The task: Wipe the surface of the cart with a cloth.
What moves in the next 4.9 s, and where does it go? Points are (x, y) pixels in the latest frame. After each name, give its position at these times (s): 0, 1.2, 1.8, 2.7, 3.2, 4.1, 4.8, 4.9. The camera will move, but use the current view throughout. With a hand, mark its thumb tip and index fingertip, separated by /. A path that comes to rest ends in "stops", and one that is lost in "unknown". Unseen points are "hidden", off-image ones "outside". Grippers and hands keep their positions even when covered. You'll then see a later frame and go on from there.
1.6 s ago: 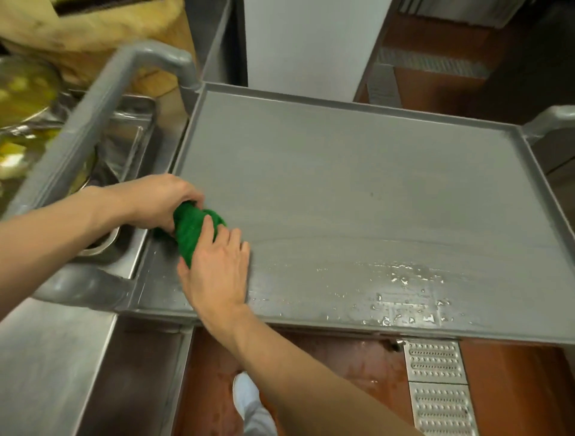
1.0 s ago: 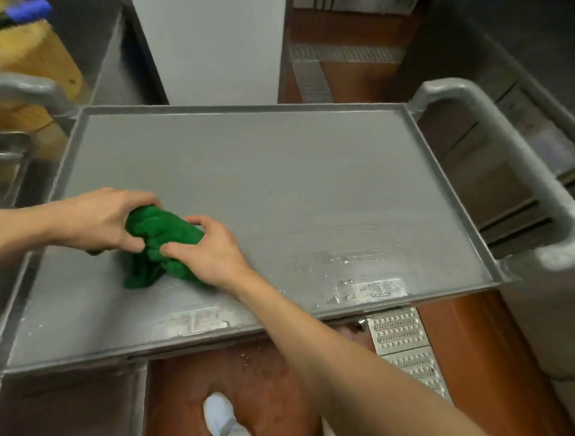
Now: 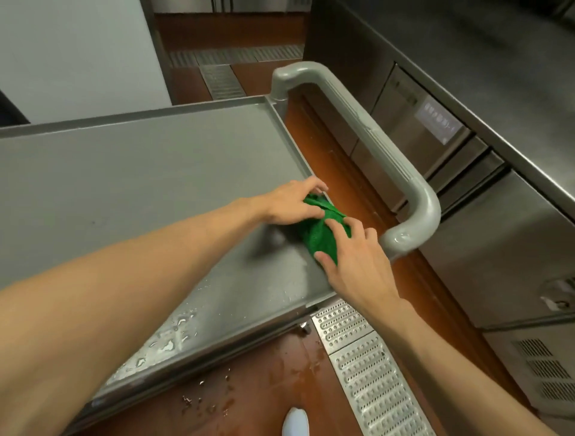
green cloth: (322, 230) outside outside (302, 249) (325, 260) outside outside outside
left hand: (323, 215)/(326, 198) outside outside (276, 246)/(294, 222) (309, 266)/(329, 234) outside unknown
right hand: (316, 251)/(331, 219) outside outside (314, 277)/(309, 233) (325, 285)/(339, 246) outside outside outside

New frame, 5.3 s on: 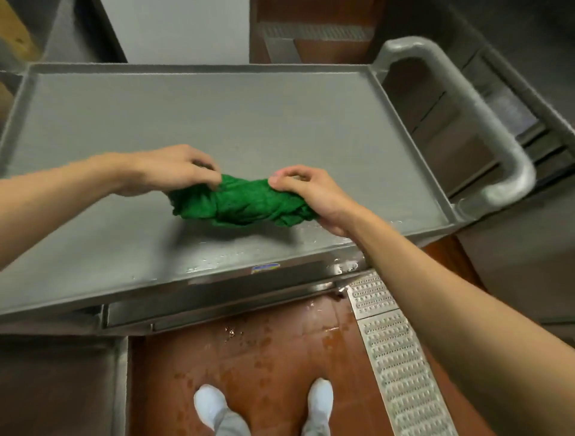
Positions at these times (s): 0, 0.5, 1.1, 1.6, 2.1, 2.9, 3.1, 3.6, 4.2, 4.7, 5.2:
green cloth: (243, 201) (406, 210) (380, 226) (208, 265) (17, 297) (107, 197) (343, 158) outside outside outside outside
left hand: (218, 187)/(220, 192) (411, 206)/(387, 188) (367, 231)/(383, 210) (194, 281)/(214, 254) outside/(24, 275) (66, 199)/(85, 172) (335, 138)/(306, 126) unknown
right hand: (268, 186)/(271, 183) (422, 201)/(424, 191) (422, 233)/(392, 207) (263, 261)/(236, 231) (86, 288)/(63, 261) (184, 192)/(171, 155) (444, 165)/(423, 117) unknown

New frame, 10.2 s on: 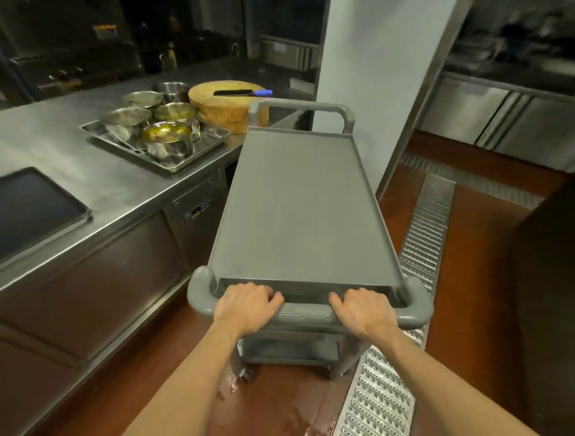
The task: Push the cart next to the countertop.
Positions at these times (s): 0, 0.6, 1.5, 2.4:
gray utility cart: (304, 207) (239, 171) (229, 109) (254, 92)
left hand: (279, 291)/(267, 305) (222, 240)/(213, 250) (212, 170)/(210, 176) (229, 147)/(228, 152)
right hand: (334, 294)/(347, 314) (264, 252)/(274, 273) (240, 181)/(247, 198) (254, 154)/(258, 169)

